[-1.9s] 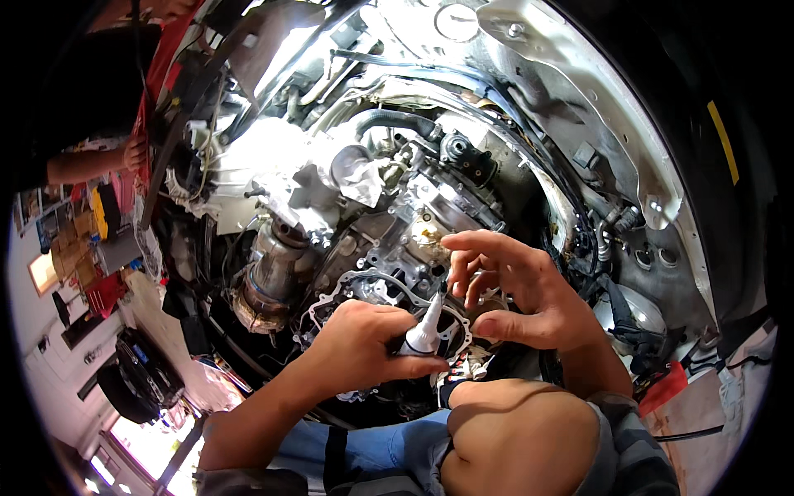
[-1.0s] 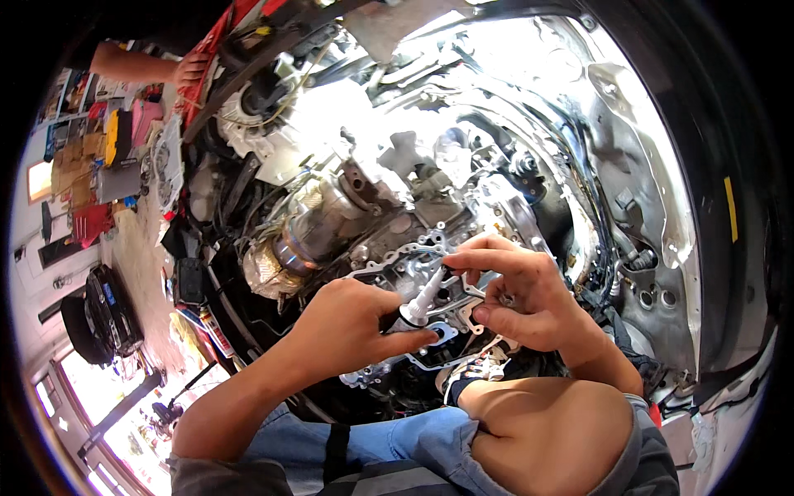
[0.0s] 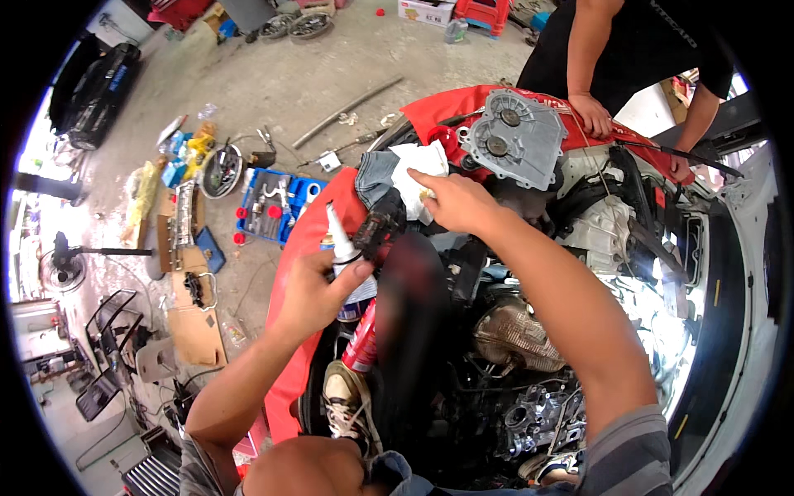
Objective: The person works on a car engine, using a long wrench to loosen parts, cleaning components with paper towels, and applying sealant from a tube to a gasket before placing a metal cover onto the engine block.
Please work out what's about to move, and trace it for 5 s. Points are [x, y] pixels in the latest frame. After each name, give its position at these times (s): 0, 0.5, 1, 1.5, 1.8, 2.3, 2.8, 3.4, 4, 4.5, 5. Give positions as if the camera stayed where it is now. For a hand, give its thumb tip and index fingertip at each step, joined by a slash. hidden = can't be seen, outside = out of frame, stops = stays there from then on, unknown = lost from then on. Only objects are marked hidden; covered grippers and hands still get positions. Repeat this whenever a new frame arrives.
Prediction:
sealant tube with white nozzle: [347, 258] [437, 152] [448, 166] [465, 293] [468, 315] [458, 327] [450, 326] [443, 298] [625, 366] [627, 326] [627, 324]
crumpled white paper towel: [419, 174] [420, 200] [422, 179] [422, 179] [422, 179] [422, 179] [422, 179] [422, 179] [422, 179] hidden hidden
left hand: [362, 258]/[348, 274] [447, 145]/[437, 169] [455, 172]/[444, 178] [470, 335]/[449, 296] [469, 354]/[449, 314] [458, 362]/[447, 329] [451, 361]/[432, 327] [455, 332]/[431, 310] [628, 374]/[616, 365] [636, 320]/[620, 329] [638, 325]/[618, 327]
right hand: [434, 204]/[415, 173] [450, 227]/[432, 208] [490, 199]/[482, 179] [508, 276]/[511, 216] [505, 305]/[515, 248] [498, 338]/[513, 279] [491, 346]/[503, 286] [550, 356]/[520, 300] [663, 402]/[666, 386] [622, 387]/[620, 374] [611, 377]/[607, 366]

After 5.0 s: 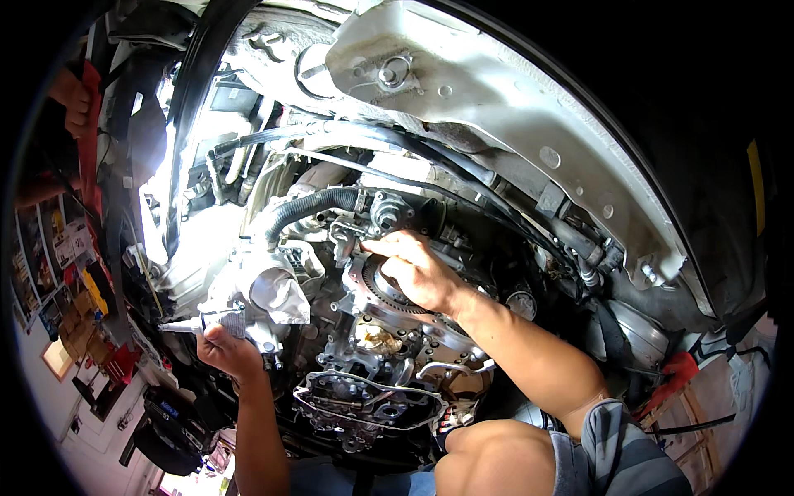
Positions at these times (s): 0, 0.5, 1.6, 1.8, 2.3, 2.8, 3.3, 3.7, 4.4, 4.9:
sealant tube with white nozzle: [213, 324] [215, 328] [216, 328] [215, 322] [290, 383] [338, 436] [347, 447] [354, 444] [334, 415] [216, 325]
left hand: [201, 328]/[221, 334] [202, 332]/[221, 336] [202, 331]/[224, 335] [202, 323]/[224, 328] [299, 390]/[298, 395] [350, 448]/[348, 434] [366, 462]/[351, 445] [376, 457]/[361, 449] [349, 426]/[336, 421] [212, 329]/[226, 322]
right hand: [384, 265]/[368, 250] [378, 273]/[365, 255] [377, 275]/[372, 263] [388, 267]/[377, 251] [355, 434]/[328, 327] [361, 465]/[333, 379] [370, 468]/[331, 396] [358, 486]/[301, 438] [378, 453]/[329, 426] [393, 284]/[380, 272]

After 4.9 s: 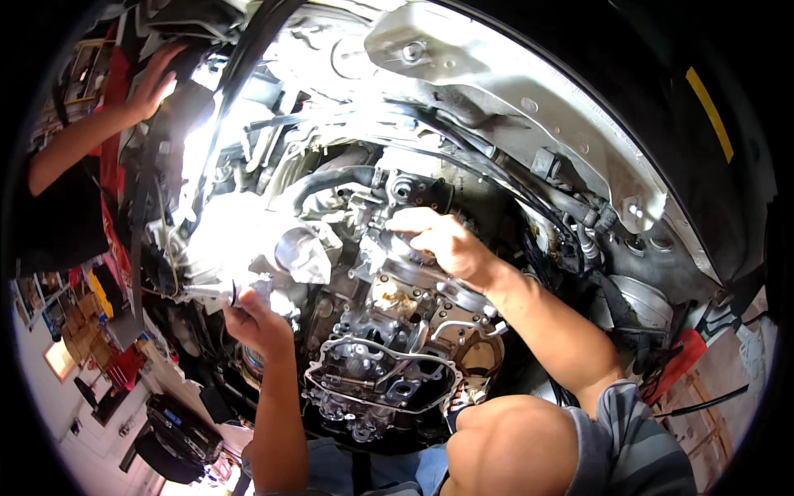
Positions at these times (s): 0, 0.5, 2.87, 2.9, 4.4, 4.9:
sealant tube with white nozzle: [233, 293] [232, 299] [408, 401] [409, 401] [342, 225] [336, 220]
left hand: [229, 294]/[242, 292] [230, 294]/[241, 299] [427, 418]/[411, 404] [428, 419]/[412, 405] [343, 225]/[348, 233] [336, 217]/[344, 232]
right hand: [408, 249]/[396, 240] [394, 246]/[384, 232] [436, 413]/[404, 348] [440, 414]/[407, 348] [511, 283]/[495, 270] [513, 294]/[496, 283]

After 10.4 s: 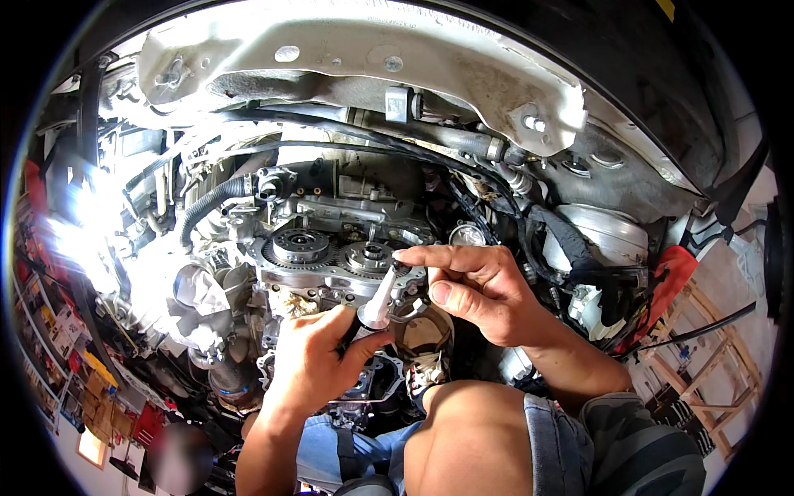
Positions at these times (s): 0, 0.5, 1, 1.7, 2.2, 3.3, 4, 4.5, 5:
sealant tube with white nozzle: [373, 317] [359, 308] [334, 297] [333, 298] [323, 306] [217, 455] [202, 442] [192, 418] hidden
crumpled white paper towel: hidden hidden hidden hidden hidden [193, 436] [186, 424] [187, 463] [202, 480]
left hand: [389, 334]/[366, 334] [376, 321]/[357, 324] [359, 304]/[342, 314] [361, 304]/[341, 315] [342, 316]/[334, 314] [215, 448]/[223, 443] [200, 433]/[213, 430] [195, 411]/[202, 407] [205, 462]/[204, 452]
right hand: [431, 291]/[403, 260] [446, 264]/[418, 258] [436, 253]/[421, 251] [429, 254]/[430, 235] [451, 239]/[442, 228] [206, 440]/[191, 435] [191, 404]/[186, 400] [190, 441]/[189, 437] [211, 462]/[208, 457]

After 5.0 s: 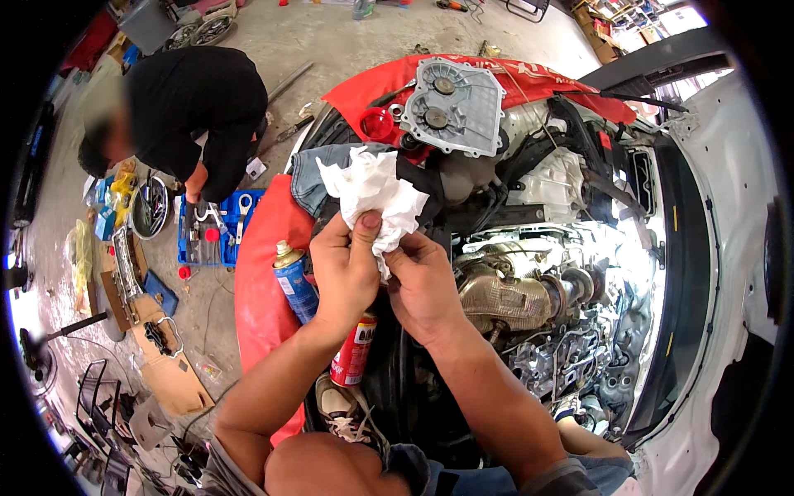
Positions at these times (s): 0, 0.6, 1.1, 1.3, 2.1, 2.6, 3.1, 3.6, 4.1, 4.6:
crumpled white paper towel: [373, 198] [382, 209] [381, 185] [426, 225] [409, 243] [390, 210] [534, 277] hidden hidden hidden
thin metal cover gasket: [576, 360] [576, 360] [576, 360] [576, 360] [576, 360] [576, 360] [576, 360] [567, 357] [552, 365] [611, 341]
left hand: [368, 212]/[381, 211] [370, 211]/[391, 224] [322, 195]/[333, 187] [369, 226]/[375, 231] [390, 239]/[399, 223] [340, 185]/[354, 186] [509, 452]/[511, 438] [578, 437]/[569, 434] [554, 336]/[546, 334] [638, 315]/[633, 322]
right hand: [384, 238]/[371, 222] [396, 273]/[396, 231] [371, 243]/[392, 196] [401, 269]/[407, 231] [407, 267]/[411, 239] [396, 243]/[395, 222] [621, 370]/[618, 358] [592, 354]/[594, 349] [588, 352]/[582, 353] [628, 330]/[623, 333]

